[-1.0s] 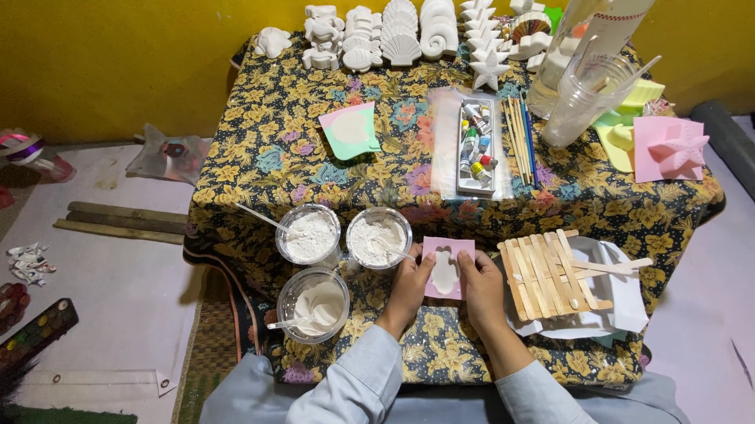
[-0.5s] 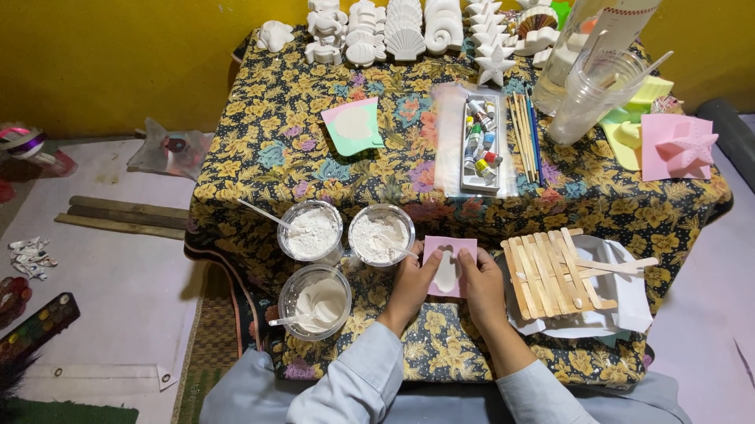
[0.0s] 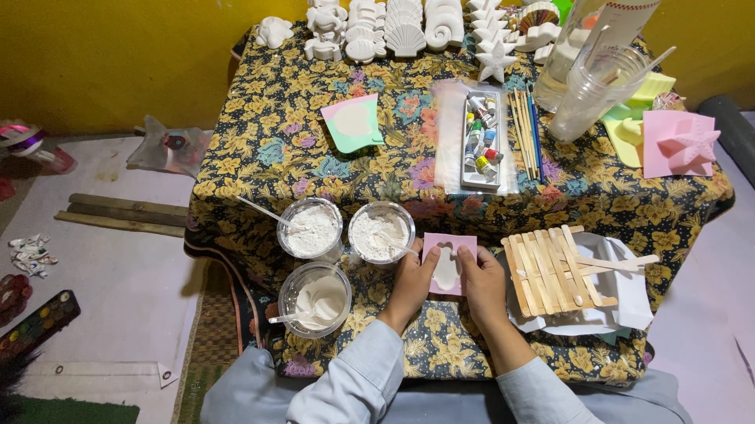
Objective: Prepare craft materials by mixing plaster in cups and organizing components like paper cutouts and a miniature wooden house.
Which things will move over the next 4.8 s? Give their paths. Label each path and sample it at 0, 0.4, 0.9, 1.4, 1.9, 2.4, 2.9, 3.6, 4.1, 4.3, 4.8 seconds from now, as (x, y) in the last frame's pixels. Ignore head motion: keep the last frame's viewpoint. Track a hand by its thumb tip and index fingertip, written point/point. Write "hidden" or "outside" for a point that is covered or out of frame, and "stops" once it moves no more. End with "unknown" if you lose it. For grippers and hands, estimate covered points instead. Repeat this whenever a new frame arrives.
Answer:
pink silicone mold with white plaster filling: (448, 264) (448, 264) (451, 262) (452, 261) (455, 260) (457, 259) (459, 258) (457, 255) (457, 252) (458, 250) (449, 248)
right hand: (459, 246)/(453, 255) (460, 247)/(453, 255) (465, 245)/(459, 251) (469, 245)/(464, 250) (470, 245)/(464, 250) (472, 244)/(465, 250) (476, 244)/(469, 249) (475, 245)/(464, 249) (481, 243)/(469, 246) (482, 241)/(470, 245) (466, 244)/(458, 251)

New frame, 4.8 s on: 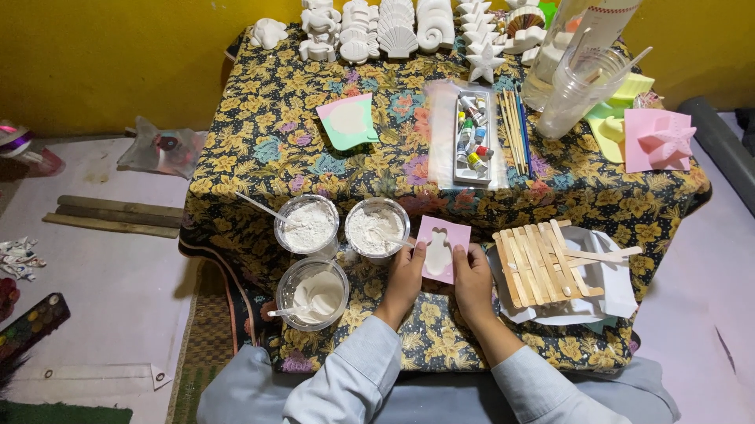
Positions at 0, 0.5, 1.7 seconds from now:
left hand: (420, 241)/(429, 249) (422, 242)/(433, 250) (434, 249)/(438, 258)
right hand: (459, 246)/(450, 253) (465, 245)/(455, 253) (476, 244)/(466, 249)

